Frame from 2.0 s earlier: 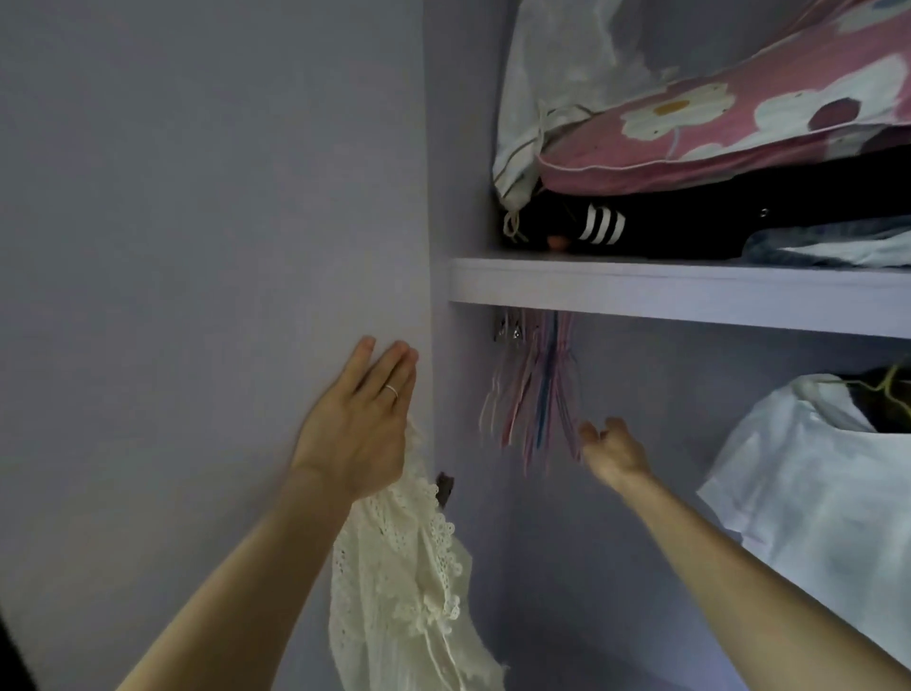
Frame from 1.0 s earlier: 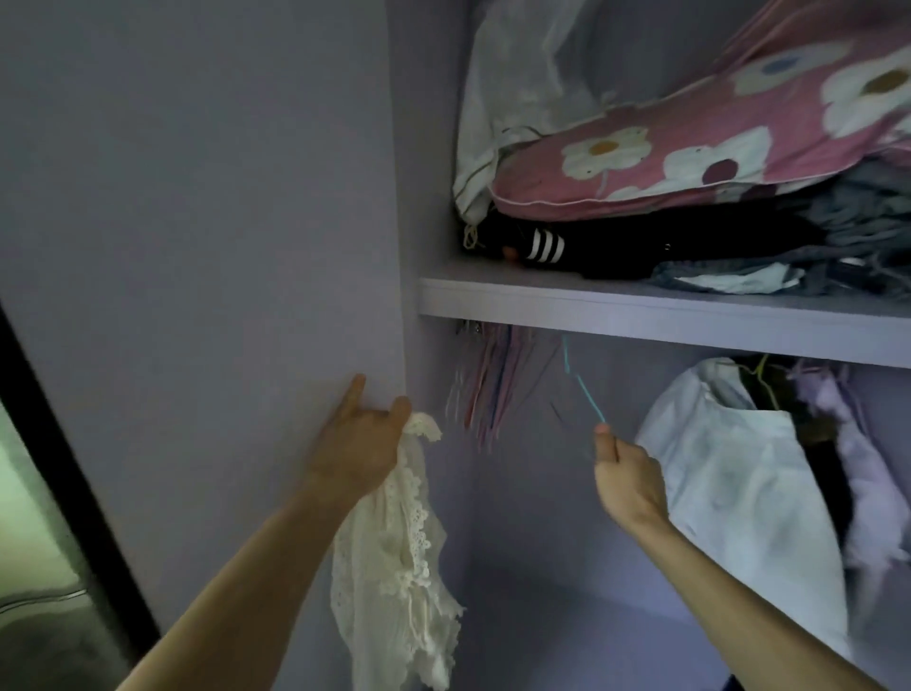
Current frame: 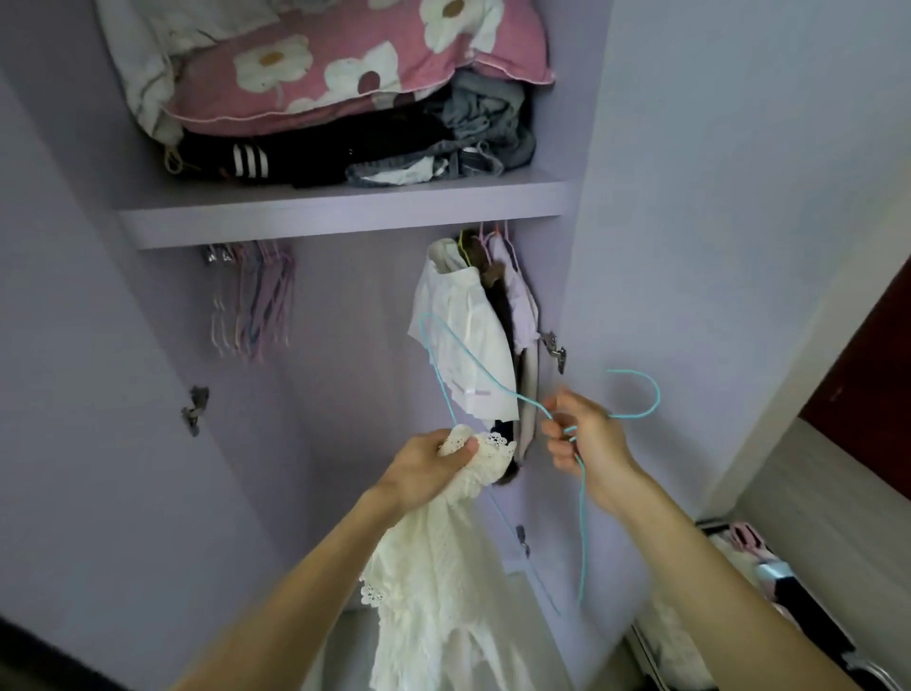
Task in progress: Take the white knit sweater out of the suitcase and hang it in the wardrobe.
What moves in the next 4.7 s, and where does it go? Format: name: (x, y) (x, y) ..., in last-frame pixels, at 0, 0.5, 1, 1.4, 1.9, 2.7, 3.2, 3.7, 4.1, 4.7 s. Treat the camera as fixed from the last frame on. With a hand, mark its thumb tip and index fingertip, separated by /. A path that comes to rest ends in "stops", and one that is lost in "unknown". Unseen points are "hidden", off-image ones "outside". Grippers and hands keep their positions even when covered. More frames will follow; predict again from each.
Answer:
white knit sweater: (441, 577) (489, 522) (504, 492) (531, 524) (565, 495) (426, 467) (417, 479) (465, 509) (472, 535) (425, 433)
light blue wire hanger: (527, 449) (569, 473) (609, 401) (607, 425) (589, 393) (614, 420) (561, 419) (544, 399) (533, 407) (523, 269)
left hand: (473, 437)/(465, 458) (509, 403)/(492, 418) (397, 411)/(387, 408) (358, 431)/(372, 431) (530, 461)/(517, 470) (423, 332)/(419, 341) (465, 341)/(458, 339) (498, 352)/(486, 370) (511, 386)/(489, 403) (478, 244)/(449, 280)
right hand: (554, 395)/(545, 409) (554, 412)/(551, 410) (553, 394)/(584, 376) (594, 382)/(586, 376) (586, 347)/(575, 333) (580, 357)/(563, 387) (564, 386)/(564, 406) (535, 361)/(538, 381) (531, 352)/(528, 379) (464, 418)/(484, 409)

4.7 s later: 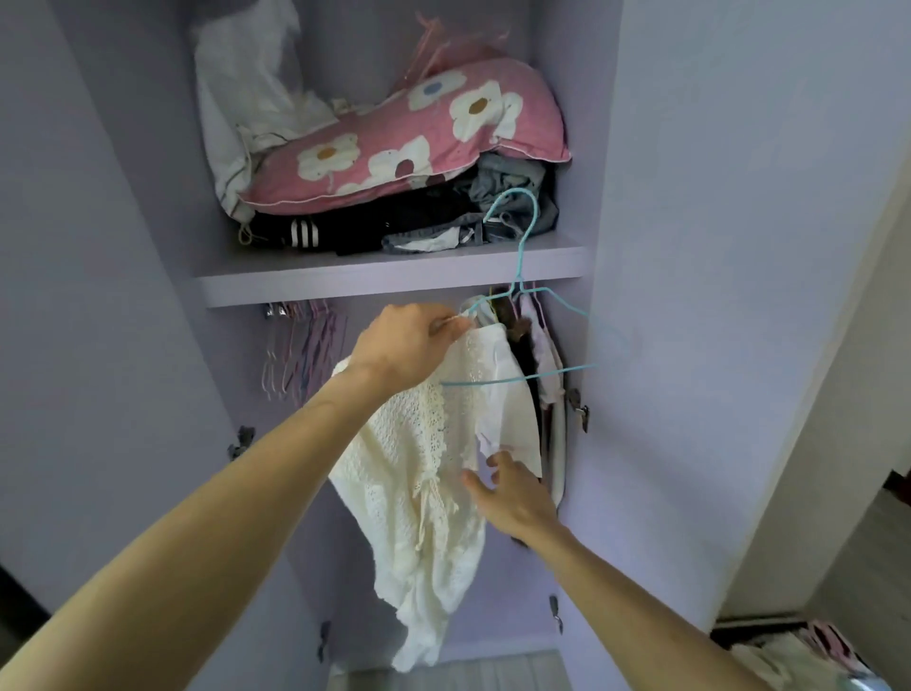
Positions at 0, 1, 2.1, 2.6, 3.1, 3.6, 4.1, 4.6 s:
white knit sweater: (413, 484) (438, 529) (415, 545) (449, 532) (437, 524) (407, 578) (418, 579) (413, 563)
light blue wire hanger: (510, 335) (432, 423) (412, 431) (436, 417) (431, 423) (396, 479) (382, 475) (391, 469)
left hand: (468, 313)/(443, 344) (392, 396)/(374, 408) (390, 420)/(360, 444) (365, 432)/(332, 422) (394, 415)/(358, 424) (420, 430)/(407, 462) (393, 415)/(393, 443) (401, 406)/(393, 437)
right hand: (463, 472)/(489, 464) (482, 379)/(475, 382) (471, 397)/(473, 405) (493, 393)/(493, 399) (477, 401)/(482, 408) (475, 450)/(464, 446) (454, 457)/(471, 487) (443, 456)/(438, 456)

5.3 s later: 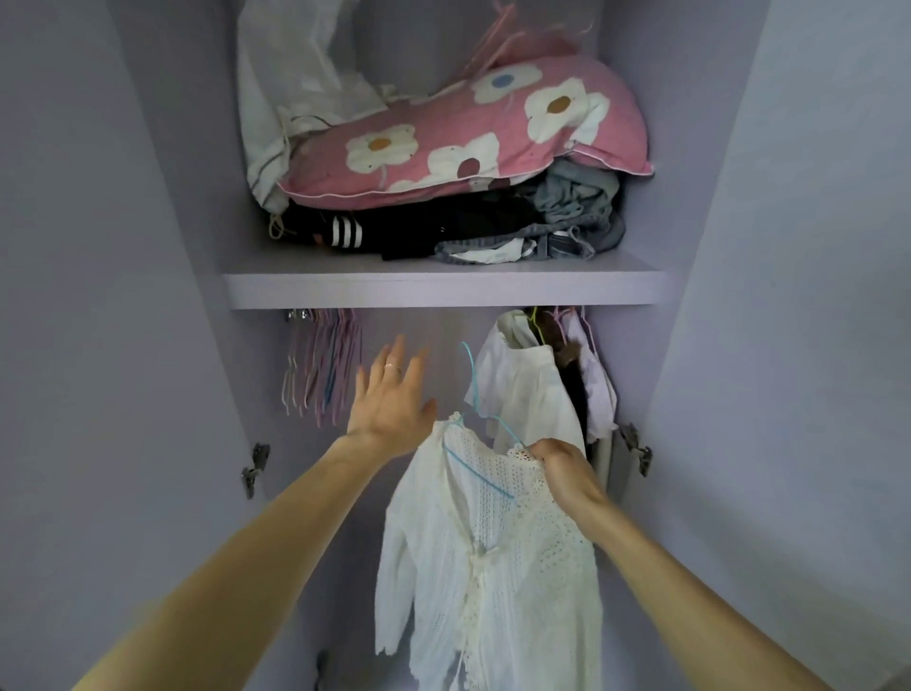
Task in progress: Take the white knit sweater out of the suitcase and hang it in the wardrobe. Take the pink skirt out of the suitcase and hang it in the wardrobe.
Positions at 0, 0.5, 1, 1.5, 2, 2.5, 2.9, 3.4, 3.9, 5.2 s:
white knit sweater: (491, 563) (511, 453) (498, 404) (497, 416) (496, 421) (505, 417) stops
light blue wire hanger: (481, 445) (506, 373) (502, 331) (510, 338) (496, 346) (508, 347) stops
left hand: (433, 396)/(421, 344) (447, 304)/(440, 267) (445, 305)/(438, 273) (446, 304)/(436, 271) (441, 313)/(433, 274) (543, 504)/(554, 450) outside outside outside outside
right hand: (535, 446)/(530, 462) (533, 383)/(524, 385) (509, 348)/(508, 351) (516, 353)/(518, 355) (510, 380)/(520, 368) (613, 528)/(608, 500) outside outside outside outside

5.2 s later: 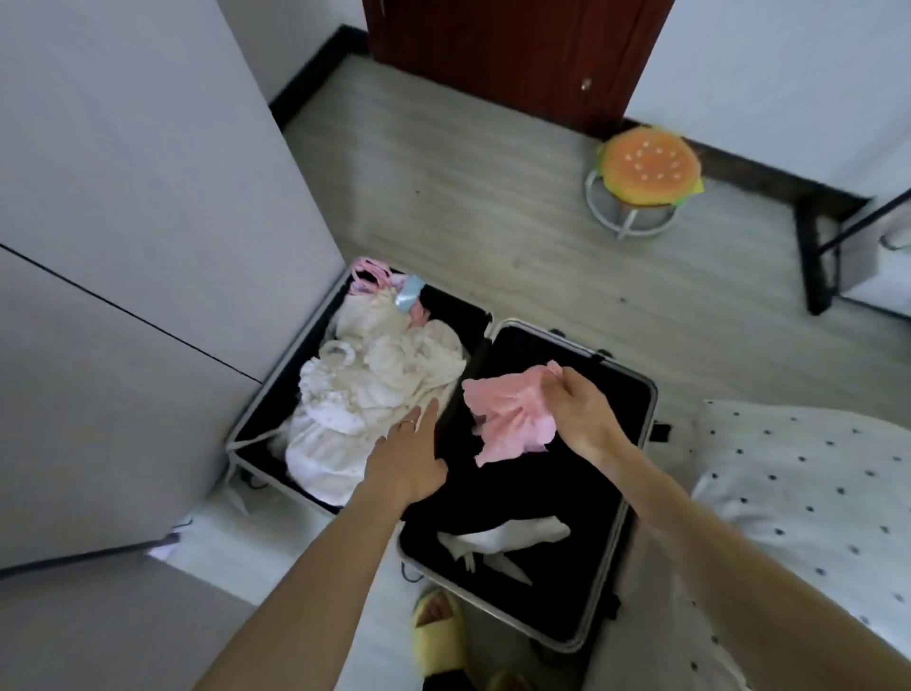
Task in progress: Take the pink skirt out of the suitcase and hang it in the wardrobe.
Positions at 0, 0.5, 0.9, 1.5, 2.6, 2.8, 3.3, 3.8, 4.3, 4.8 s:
left hand: (443, 456)/(432, 393) outside/(46, 589) unknown

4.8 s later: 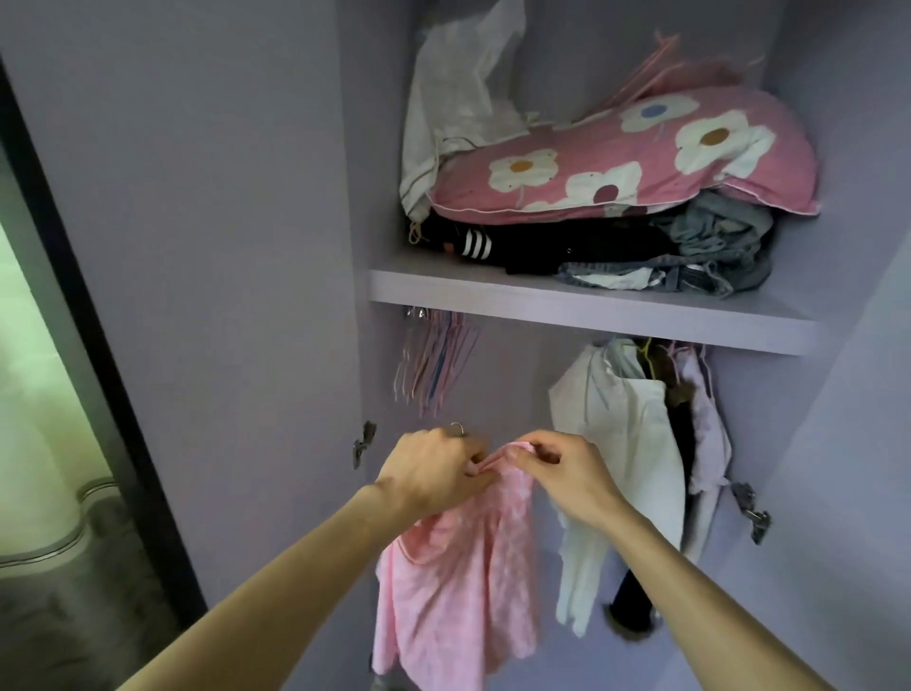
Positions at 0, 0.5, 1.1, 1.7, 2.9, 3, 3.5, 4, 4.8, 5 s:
pink checked skirt: (458, 577) (345, 473) (340, 482) (343, 468) outside outside outside outside outside outside
pink wire hanger: hidden (454, 359) (447, 366) (482, 357) outside outside outside outside outside (773, 690)
left hand: (497, 461)/(468, 458) (342, 397)/(348, 378) (344, 370)/(338, 336) (338, 382)/(328, 368) (587, 683)/outside outside outside outside (548, 629)/(547, 632) (608, 623)/(574, 631)
right hand: (508, 450)/(506, 455) (446, 394)/(459, 392) (439, 388)/(445, 395) (501, 367)/(492, 388) outside outside outside outside outside (827, 641)/(800, 662)

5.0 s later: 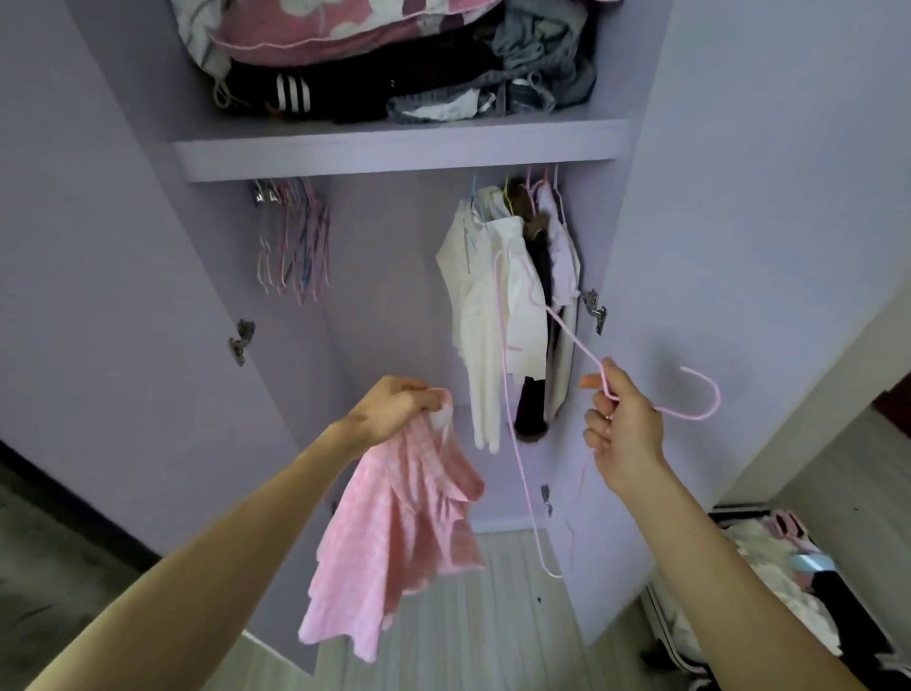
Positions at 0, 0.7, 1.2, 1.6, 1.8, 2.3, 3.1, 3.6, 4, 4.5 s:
pink checked skirt: (396, 520) (441, 474) (468, 468) (501, 449) (513, 450) (412, 463) (405, 440) (446, 460) (455, 448) (466, 444)
pink wire hanger: (558, 406) (492, 338) (522, 406) (520, 413) (507, 387) (429, 381) (379, 392) (415, 393) (455, 380) (459, 388)
left hand: (442, 401)/(425, 419) (421, 348)/(418, 362) (338, 341)/(346, 356) (360, 361)/(359, 375) (448, 384)/(442, 378) (409, 348)/(408, 363) (391, 344)/(389, 361) (427, 345)/(412, 357) (330, 407)/(336, 402) (349, 442)/(324, 390)
right hand: (602, 366)/(581, 384) (543, 334)/(542, 339) (523, 374)/(525, 400) (509, 375)/(520, 399) (465, 330)/(496, 361) (534, 393)/(537, 395) (530, 399)/(524, 392) (436, 364)/(448, 382) (474, 341)/(502, 364) (475, 351)/(502, 372)

